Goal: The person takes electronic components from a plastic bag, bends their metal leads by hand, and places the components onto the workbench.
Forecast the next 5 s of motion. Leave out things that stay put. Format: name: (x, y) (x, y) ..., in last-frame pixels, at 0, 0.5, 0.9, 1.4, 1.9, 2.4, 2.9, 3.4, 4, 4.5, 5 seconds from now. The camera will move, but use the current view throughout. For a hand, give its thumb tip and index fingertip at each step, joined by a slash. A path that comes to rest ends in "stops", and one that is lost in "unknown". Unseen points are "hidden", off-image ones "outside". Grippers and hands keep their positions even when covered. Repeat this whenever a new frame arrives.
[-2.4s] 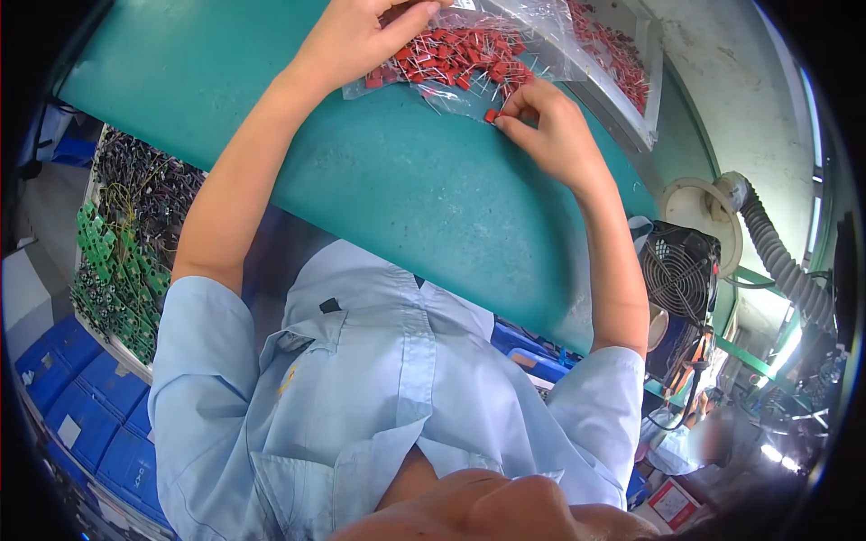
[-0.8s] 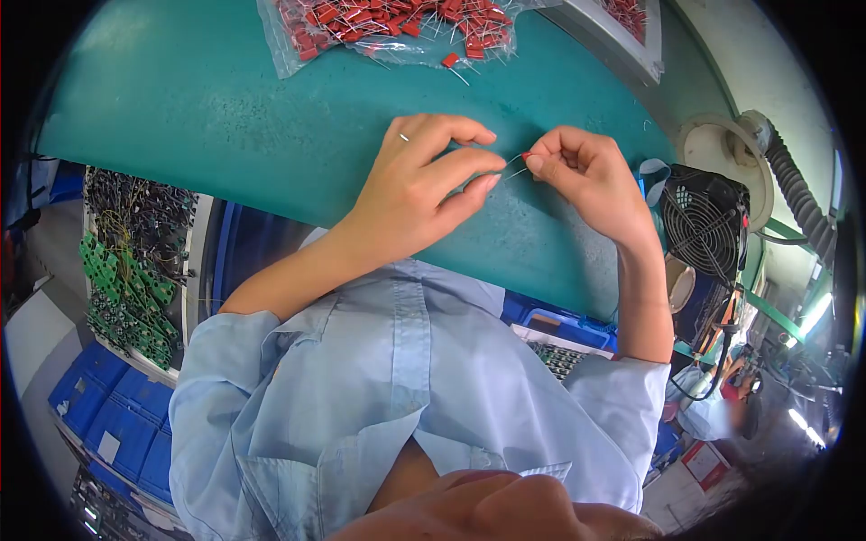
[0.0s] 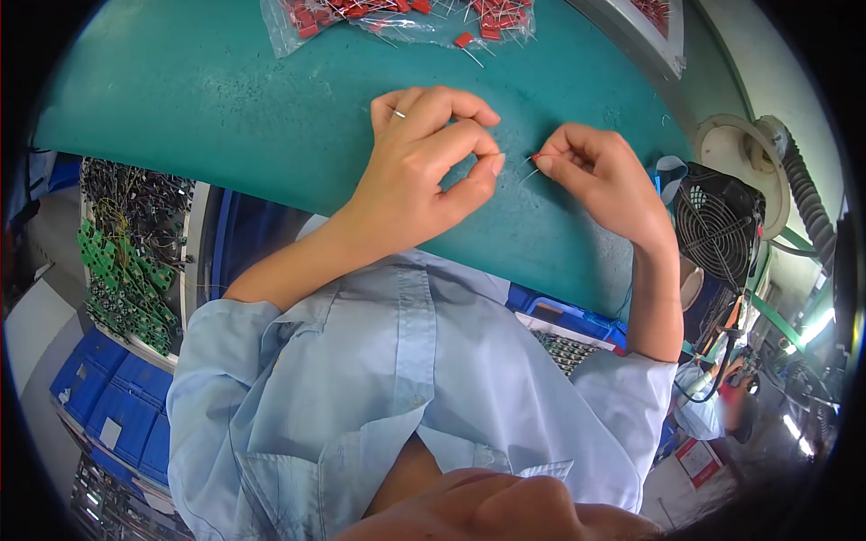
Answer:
red capacitor: (463, 41) (463, 41) (463, 41) (463, 41) (505, 49) (533, 163) (525, 162) (658, 8) hidden hidden hidden
red capacitor: hidden hidden hidden (499, 42) (499, 42) (499, 42) (499, 42) (499, 42) (503, 47) (542, 121) (536, 158)
right hand: (543, 161)/(557, 169) (546, 167)/(555, 164) (557, 147)/(567, 143) (526, 28)/(520, 10) (510, 69)/(515, 54) (540, 166)/(544, 164) (533, 172)/(535, 170) (658, 11)/(666, 8) (505, 57)/(513, 41) (544, 117)/(545, 122) (545, 160)/(551, 159)

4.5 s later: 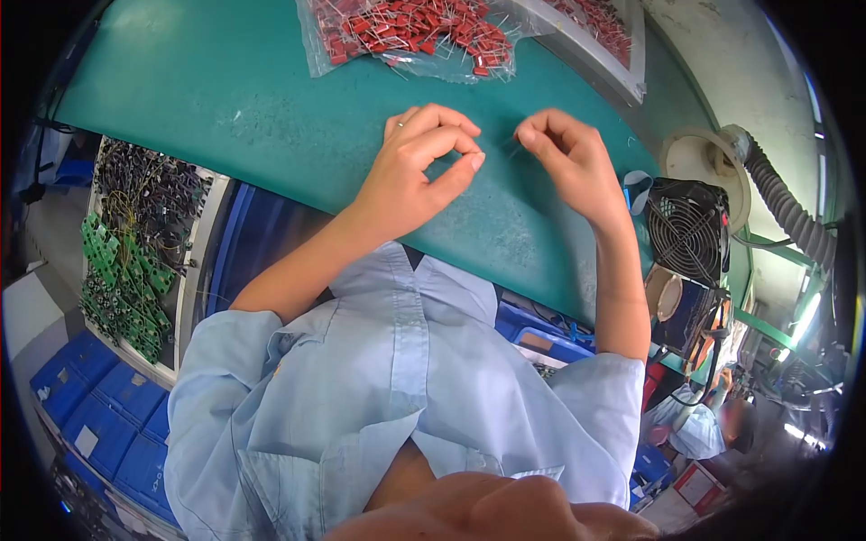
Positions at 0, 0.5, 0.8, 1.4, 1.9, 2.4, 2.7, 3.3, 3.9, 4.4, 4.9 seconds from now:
red capacitor: (520, 135) (517, 169) (517, 171) (515, 174) hidden hidden hidden hidden hidden hidden hidden
red capacitor: (482, 72) (482, 72) (482, 72) (482, 72) (482, 72) (488, 73) (499, 102) (513, 220) (513, 220) (539, 214) (533, 193)
right hand: (521, 132)/(523, 139) (524, 171)/(529, 171) (524, 172)/(533, 172) (529, 178)/(533, 173) (538, 54)/(541, 48) (496, 87)/(498, 79) (503, 113)/(506, 107) (540, 189)/(542, 182) (540, 199)/(542, 187) (529, 221)/(534, 208) (530, 193)/(532, 193)

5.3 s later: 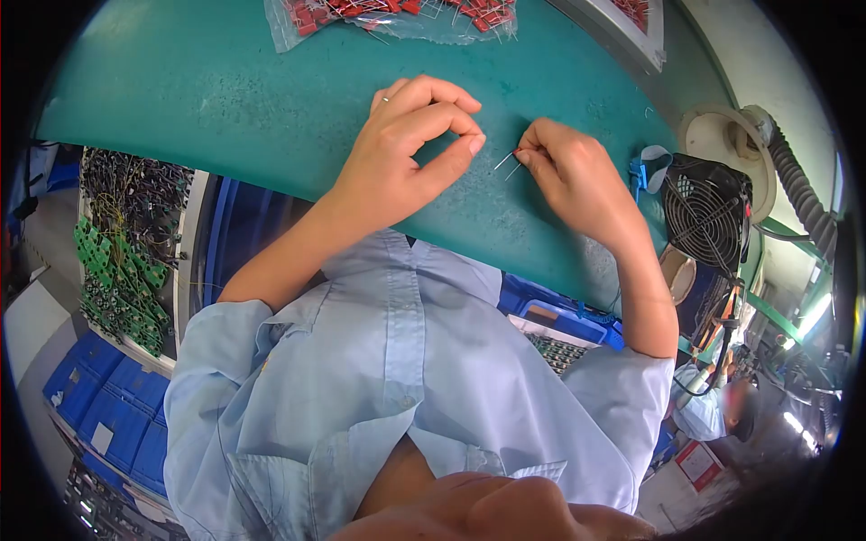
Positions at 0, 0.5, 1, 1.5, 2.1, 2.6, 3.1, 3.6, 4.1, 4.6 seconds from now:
red capacitor: (518, 154) (509, 155) (644, 28) hidden hidden hidden hidden hidden hidden hidden
red capacitor: hidden hidden hidden hidden (458, 70) (487, 72) (504, 146) (508, 164) (523, 156) (516, 158)
left hand: (468, 141)/(465, 138) (473, 148)/(467, 141) (471, 146)/(467, 142) (468, 147)/(465, 143) (482, 184)/(478, 179) (486, 167)/(477, 155) (494, 169)/(480, 179) (490, 187)/(468, 198) (443, 146)/(422, 158) (442, 147)/(421, 159)
right hand: (526, 153)/(536, 151) (523, 168)/(528, 165) (643, 34)/(647, 34) (472, 2)/outside (498, 89)/(498, 79) (491, 77)/(494, 74) (506, 156)/(502, 145) (510, 173)/(517, 168) (526, 159)/(541, 163) (524, 162)/(540, 159)

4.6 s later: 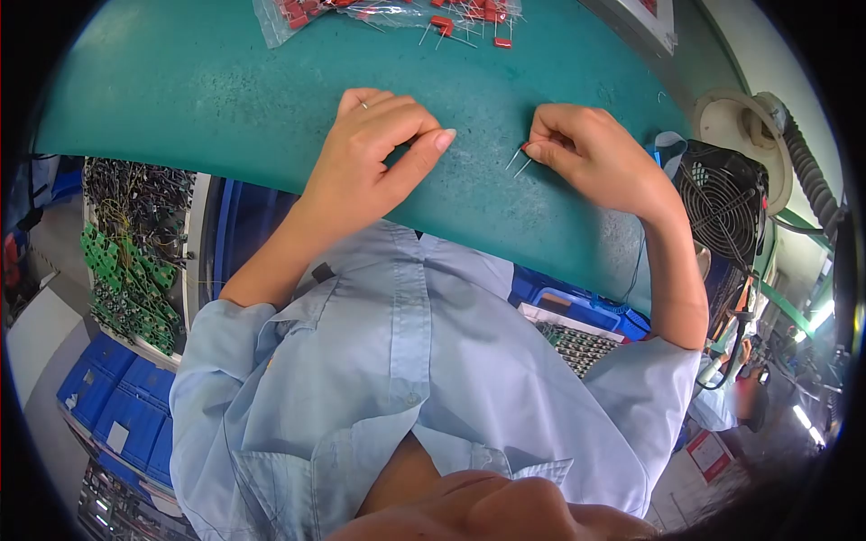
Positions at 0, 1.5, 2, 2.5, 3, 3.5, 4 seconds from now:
red capacitor: (502, 42) (502, 42) (529, 84) (522, 144) (520, 145) outside hidden
right hand: (533, 150)/(550, 147) (537, 34)/(539, 19) (536, 94)/(546, 84) (529, 145)/(541, 146) (526, 157)/(535, 157) outside outside

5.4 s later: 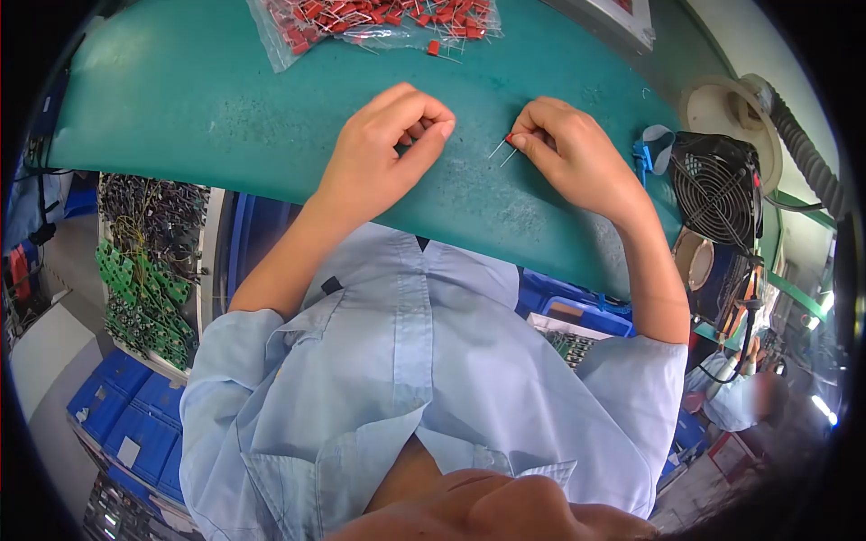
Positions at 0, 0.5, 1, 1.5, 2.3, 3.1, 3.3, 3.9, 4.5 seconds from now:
red capacitor: (511, 139) (506, 139) (525, 108) hidden hidden hidden hidden hidden hidden
red capacitor: (433, 47) (433, 47) (433, 47) (441, 71) (454, 111) (506, 140) (507, 142) (537, 99) hidden
red capacitor: hidden hidden hidden hidden (435, 51) (435, 51) (435, 51) (435, 51) (463, 89)
left hand: (446, 127)/(446, 125) (446, 128)/(445, 128) (443, 136)/(444, 126) (438, 69)/(433, 48) (405, 113)/(403, 102) (406, 116)/(406, 107) (404, 114)/(406, 105) (407, 117)/(406, 109) (431, 134)/(471, 110)
right hand: (519, 139)/(527, 139) (516, 148)/(521, 143) (531, 108)/(535, 103) (547, 22)/(548, 13) (451, 115)/(466, 104) (512, 142)/(526, 144) (512, 142)/(526, 143) (547, 99)/(550, 94) (532, 93)/(536, 79)

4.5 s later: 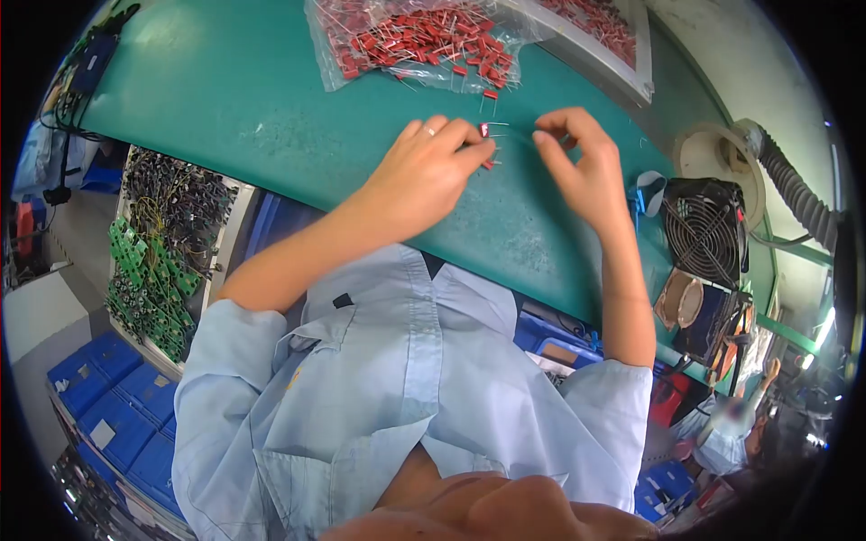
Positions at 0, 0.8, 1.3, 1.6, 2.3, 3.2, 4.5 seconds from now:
red capacitor: (487, 164) (532, 174) (527, 170) (526, 172) hidden hidden hidden
red capacitor: hidden (476, 173) (476, 173) (476, 173) (476, 173) (507, 172) (538, 181)
left hand: (455, 165)/(490, 147) (459, 169)/(469, 158) (459, 167)/(464, 160) (458, 170)/(463, 164) (448, 165)/(453, 159) (447, 165)/(449, 160) (452, 164)/(457, 160)
right hand: (541, 137)/(546, 126) (538, 173)/(542, 176) (531, 175)/(536, 173) (528, 182)/(532, 178) (518, 128)/(533, 128) (511, 172)/(519, 171) (546, 187)/(549, 186)

